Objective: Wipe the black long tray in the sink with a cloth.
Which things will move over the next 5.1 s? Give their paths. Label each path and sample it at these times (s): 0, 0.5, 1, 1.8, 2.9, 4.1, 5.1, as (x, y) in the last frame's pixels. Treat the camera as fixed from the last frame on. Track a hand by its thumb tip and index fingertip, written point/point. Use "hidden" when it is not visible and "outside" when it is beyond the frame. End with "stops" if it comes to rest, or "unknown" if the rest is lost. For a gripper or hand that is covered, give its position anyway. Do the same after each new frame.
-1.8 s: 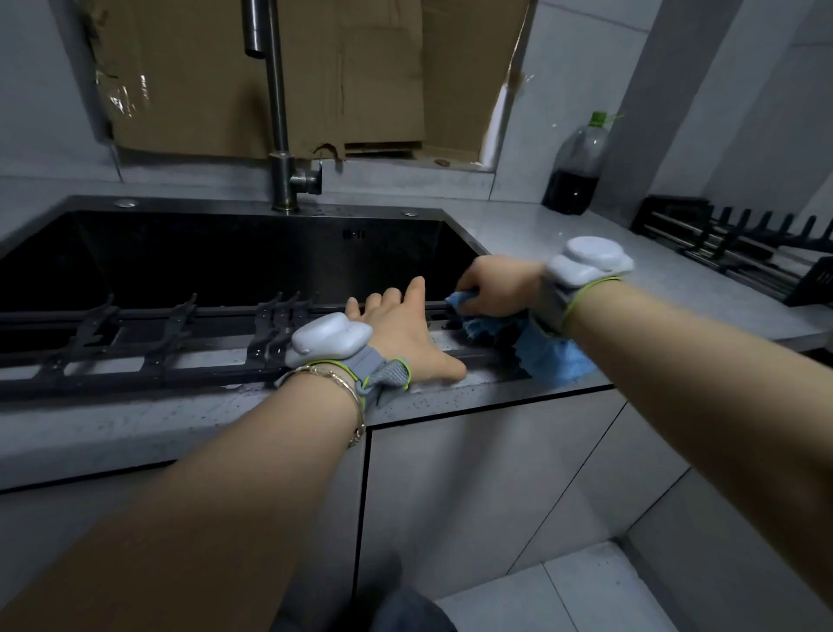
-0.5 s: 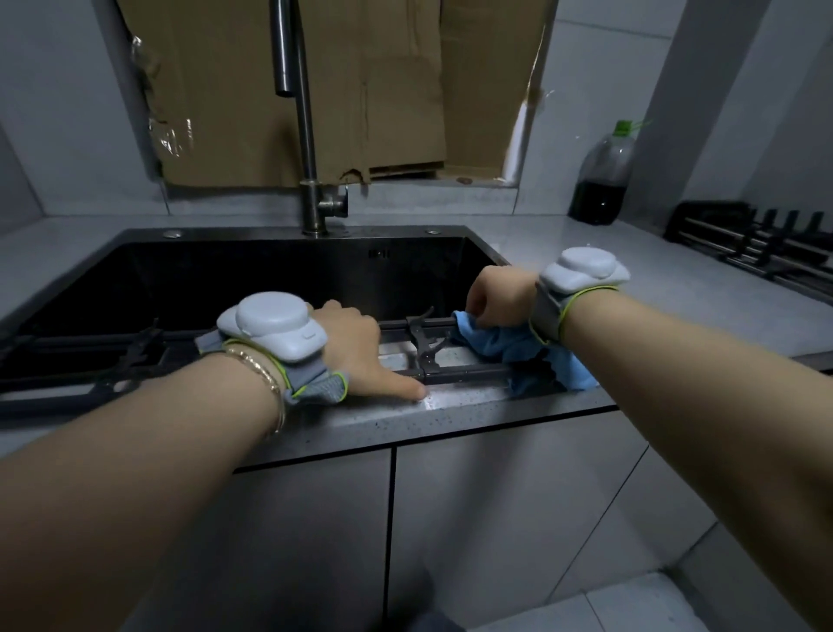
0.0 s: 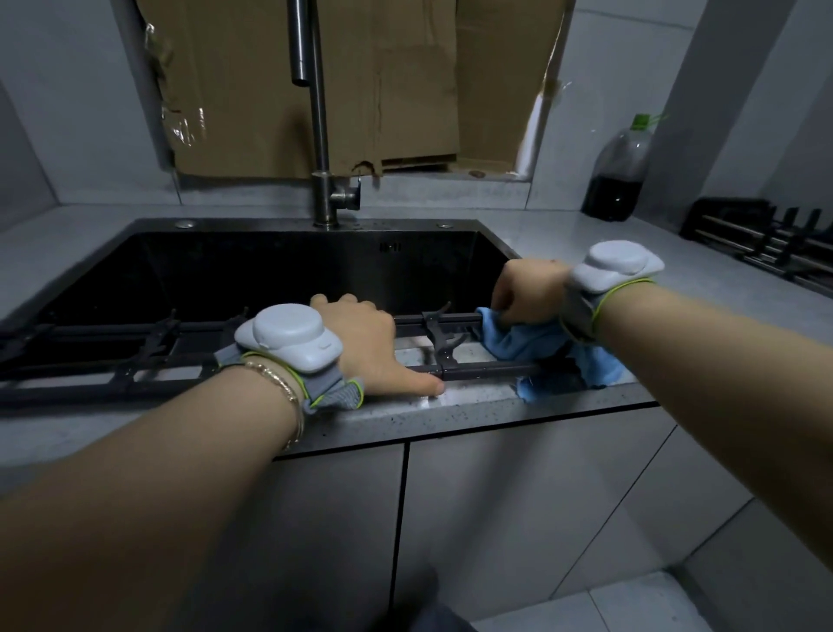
blue cloth: (547, 347) (545, 345) (681, 182) (512, 448) (497, 439) (531, 442) (607, 395)
long black rack tray: (293, 354) (298, 353) (294, 353) (293, 357) (297, 357) (312, 359) (334, 355)
left hand: (445, 384)/(377, 345) (444, 382)/(372, 351) (447, 383)/(372, 355) (448, 383)/(374, 356) (444, 386)/(370, 352) (463, 383)/(385, 358) (499, 381)/(447, 299)
right hand: (498, 317)/(502, 319) (491, 319)/(489, 316) (710, 104)/(707, 84) (482, 365)/(477, 359) (507, 362)/(503, 366) (550, 376)/(524, 350) (626, 300)/(615, 342)

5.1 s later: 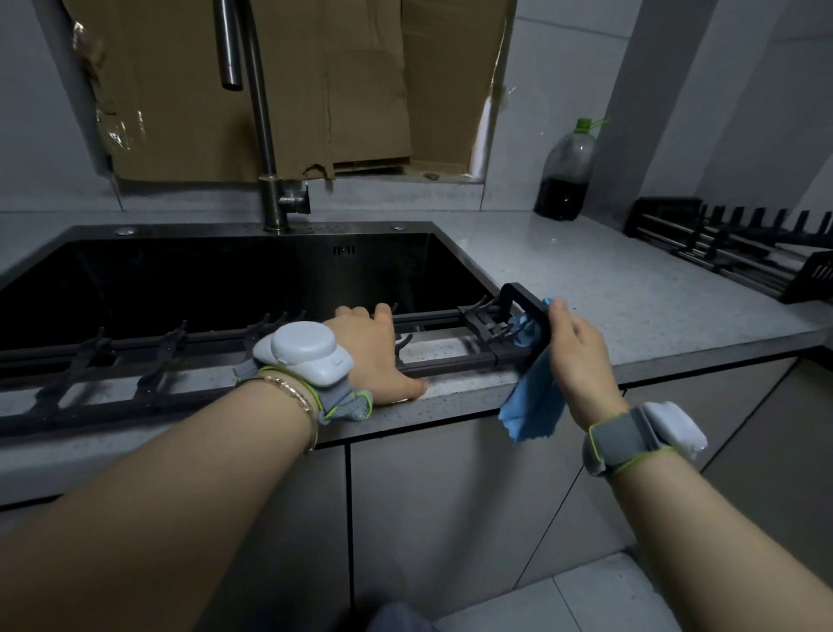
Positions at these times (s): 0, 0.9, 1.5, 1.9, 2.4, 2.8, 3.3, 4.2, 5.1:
blue cloth: (535, 388) (548, 360) (547, 361) (553, 356) (550, 342) (426, 402) (392, 418) (412, 378) (410, 338)
long black rack tray: (267, 361) (273, 362) (273, 362) (272, 357) (268, 360) (196, 371) stops
left hand: (432, 380)/(384, 301) (425, 374)/(389, 300) (421, 374)/(387, 302) (418, 375)/(381, 310) (423, 382)/(380, 280) (341, 387)/(289, 297) stops
right hand: (549, 297)/(541, 338) (499, 316)/(496, 317) (510, 322)/(516, 328) (547, 310)/(534, 322) (560, 291)/(550, 277) (445, 281)/(463, 254) (380, 343)/(391, 339) (373, 356)/(371, 339) (378, 305)/(377, 310)

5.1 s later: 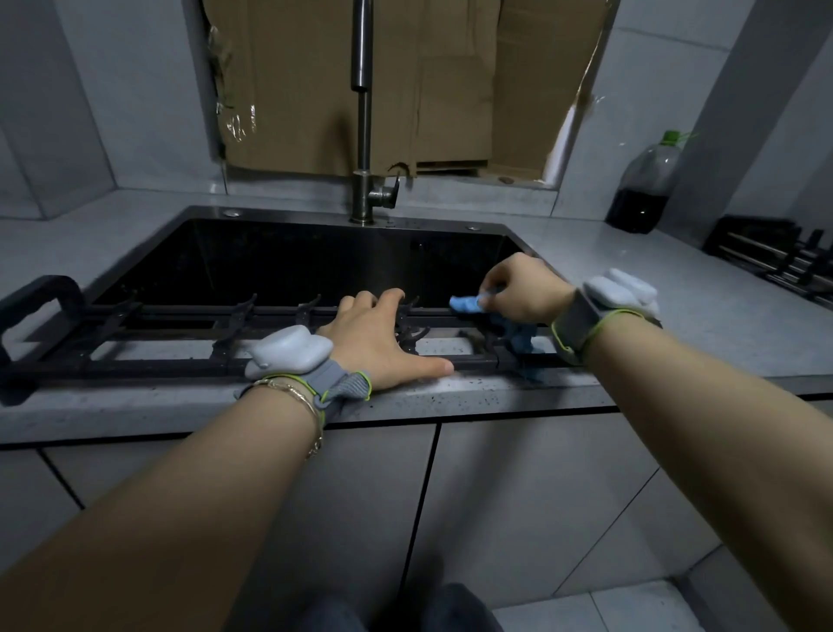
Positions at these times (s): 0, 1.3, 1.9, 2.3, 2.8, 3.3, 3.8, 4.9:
blue cloth: (508, 331) (526, 328) (534, 322) (513, 347) (544, 319) (537, 345) (483, 331) (463, 331)
right hand: (479, 298)/(478, 302) (485, 301)/(483, 305) (514, 281)/(518, 284) (467, 327)/(493, 328) (514, 263)/(518, 291) (526, 321)/(525, 329) (469, 319)/(469, 323) (445, 331)/(449, 317)

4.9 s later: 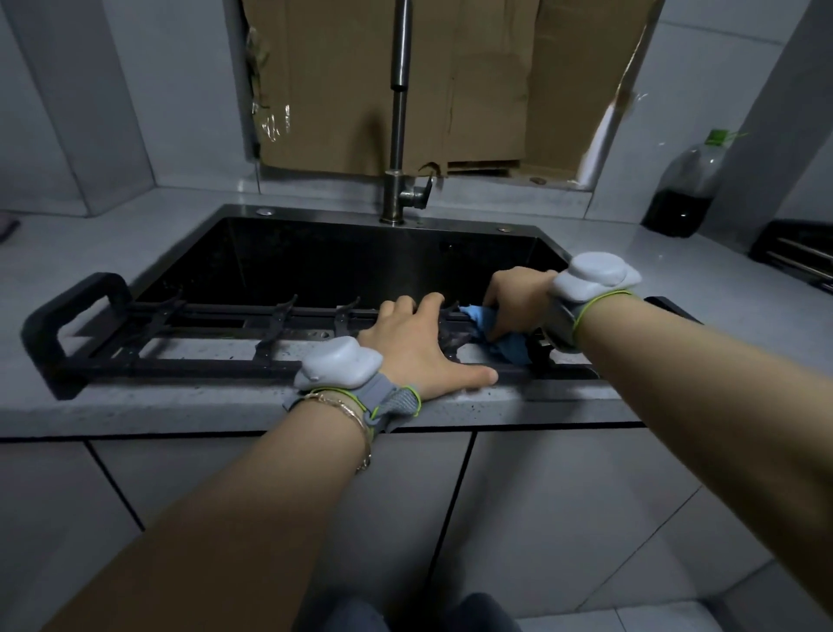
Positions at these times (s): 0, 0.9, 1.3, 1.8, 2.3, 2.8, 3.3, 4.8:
blue cloth: (500, 337) (498, 334) (513, 352) (487, 376) (480, 379) (470, 391) (477, 395) (547, 361)
long black rack tray: (364, 343) (362, 343) (363, 343) (372, 344) (371, 347) (373, 345) (372, 345) (420, 348)
left hand: (495, 369)/(444, 289) (493, 370)/(443, 289) (456, 387)/(437, 286) (448, 391)/(436, 287) (447, 389)/(437, 285) (446, 389)/(437, 288) (448, 386)/(440, 289) (432, 313)/(402, 291)
right hand: (481, 337)/(485, 322) (477, 326)/(487, 319) (518, 375)/(532, 366) (496, 364)/(488, 354) (485, 374)/(474, 350) (462, 372)/(458, 365) (475, 373)/(477, 370) (549, 309)/(534, 304)

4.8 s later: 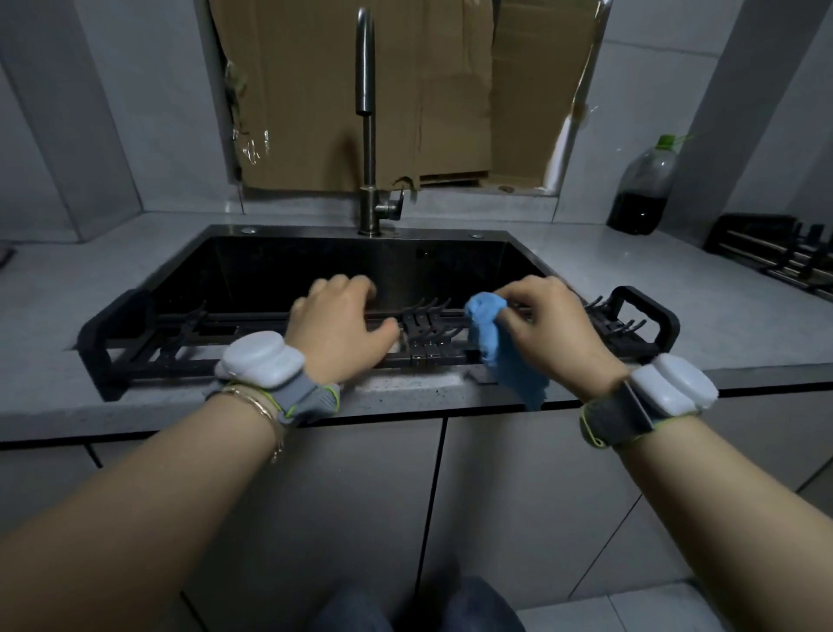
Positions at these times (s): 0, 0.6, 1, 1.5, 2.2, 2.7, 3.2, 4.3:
blue cloth: (501, 347) (456, 360) (456, 362) (502, 282) (461, 338) (432, 313) (444, 320) (483, 314)
left hand: (396, 310)/(371, 292) (370, 326)/(347, 353) (370, 327)/(350, 351) (370, 335)/(352, 349) (367, 342)/(351, 353) (429, 358)/(376, 301) (426, 367)/(363, 348) (425, 366)/(359, 353)
right hand: (499, 301)/(488, 297) (435, 337)/(441, 334) (440, 339)/(448, 336) (525, 245)/(516, 205) (460, 331)/(460, 324) (419, 311)/(416, 289) (430, 308)/(428, 300) (466, 294)/(452, 284)

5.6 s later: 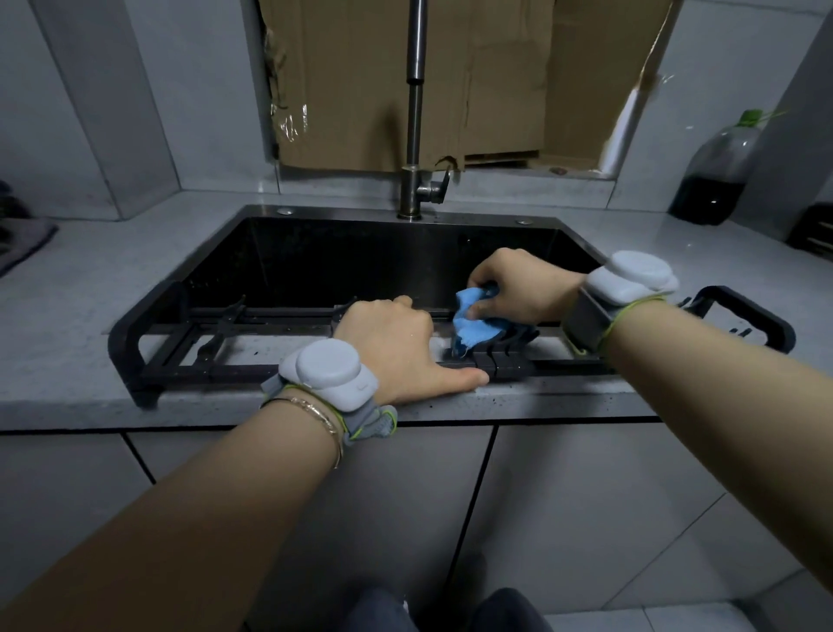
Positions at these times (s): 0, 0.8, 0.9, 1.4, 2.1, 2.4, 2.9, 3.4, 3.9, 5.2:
blue cloth: (476, 322) (505, 323) (507, 323) (507, 323) (472, 319) (487, 320) (468, 325) (579, 252) (545, 363) (494, 363)
long black rack tray: (445, 344) (446, 346) (446, 345) (445, 345) (442, 343) (444, 347) (446, 346) (447, 345) (492, 345) (509, 345)
left hand: (483, 372)/(410, 347) (483, 371)/(409, 347) (483, 371)/(410, 346) (484, 370)/(408, 349) (483, 369)/(409, 346) (485, 372)/(410, 352) (483, 372)/(412, 347) (485, 373)/(409, 352) (524, 372)/(456, 340) (468, 379)/(407, 343)
right hand: (461, 311)/(471, 305) (490, 310)/(480, 309) (487, 308)/(472, 312) (483, 312)/(489, 306) (469, 313)/(467, 304) (500, 299)/(487, 299) (461, 306)/(462, 304) (601, 225)/(593, 226) (526, 353)/(527, 331) (524, 350)/(490, 330)

